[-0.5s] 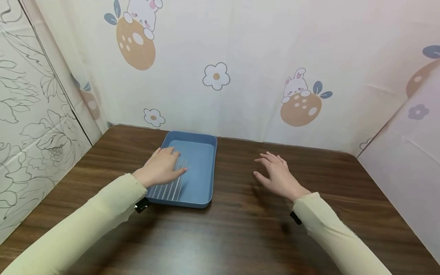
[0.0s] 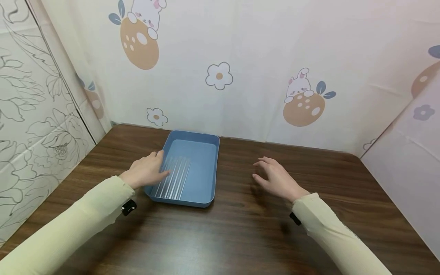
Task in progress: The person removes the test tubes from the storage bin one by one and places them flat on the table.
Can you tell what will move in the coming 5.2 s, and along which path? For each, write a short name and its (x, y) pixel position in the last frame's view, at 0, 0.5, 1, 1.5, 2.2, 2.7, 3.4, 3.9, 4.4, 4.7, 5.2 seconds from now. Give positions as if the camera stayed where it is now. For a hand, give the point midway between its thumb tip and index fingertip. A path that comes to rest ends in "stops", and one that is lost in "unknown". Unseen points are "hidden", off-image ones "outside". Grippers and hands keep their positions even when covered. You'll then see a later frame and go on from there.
left hand: (172, 162) (159, 164) stops
right hand: (262, 171) (257, 172) (247, 170) (234, 166) (215, 165) (202, 168) (198, 171) (195, 169) stops

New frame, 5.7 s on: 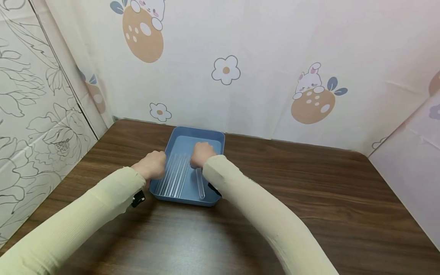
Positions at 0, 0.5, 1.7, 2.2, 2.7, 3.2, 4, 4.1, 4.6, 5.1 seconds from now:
clear glass test tube: (199, 176) (203, 171) (221, 164) (232, 164) (238, 166) (239, 168) stops
right hand: (203, 163) (207, 159) (227, 153) (237, 154) (243, 156) (245, 158) (245, 162) (245, 162) (249, 158) (245, 152)

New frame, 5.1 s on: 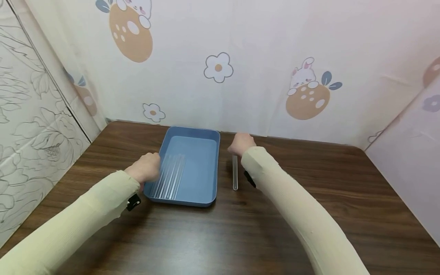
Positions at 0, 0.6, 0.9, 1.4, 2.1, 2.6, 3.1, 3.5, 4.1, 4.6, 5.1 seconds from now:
clear glass test tube: (179, 177) (179, 177) (179, 177) (179, 177) (179, 177) (178, 177) (179, 178) (188, 177) (194, 173) (200, 166) (207, 161)
right hand: (240, 151) (224, 147) (215, 149) (203, 153) (190, 159) (188, 160) (188, 162) (191, 162) (198, 157) (203, 150) (210, 146)

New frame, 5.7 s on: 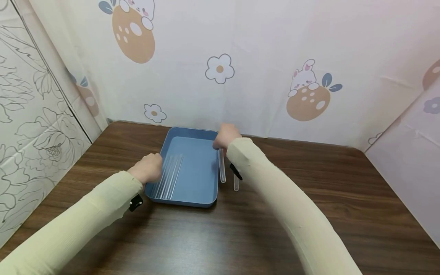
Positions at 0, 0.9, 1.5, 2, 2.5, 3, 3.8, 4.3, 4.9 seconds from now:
clear glass test tube: (221, 160) (238, 164) (243, 168) (245, 171) stops
right hand: (226, 146) (241, 149) (247, 155) (250, 159) (252, 160) (254, 159) (250, 147) (233, 147) (214, 150)

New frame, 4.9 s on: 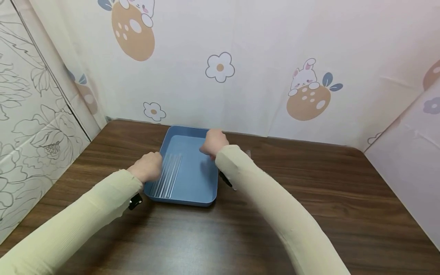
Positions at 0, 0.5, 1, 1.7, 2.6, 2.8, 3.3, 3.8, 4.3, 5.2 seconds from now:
clear glass test tube: (175, 176) (175, 176) (175, 176) (174, 176) (187, 176) (189, 174) (200, 166) (208, 162) (218, 160) (237, 163)
right hand: (214, 149) (200, 153) (192, 156) (183, 164) (188, 161) (192, 158) (203, 150) (212, 148) (223, 147) (240, 150)

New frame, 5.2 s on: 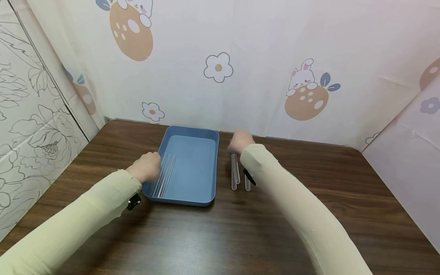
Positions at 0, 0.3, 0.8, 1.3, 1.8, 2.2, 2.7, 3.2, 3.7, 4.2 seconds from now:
clear glass test tube: (236, 163) (241, 164) (251, 167) (258, 170) (259, 172) (258, 172) (260, 172) (260, 172) (260, 172) hidden
right hand: (238, 150) (244, 153) (255, 154) (265, 156) (265, 159) (265, 160) (266, 160) (259, 152) (244, 147) (221, 149)

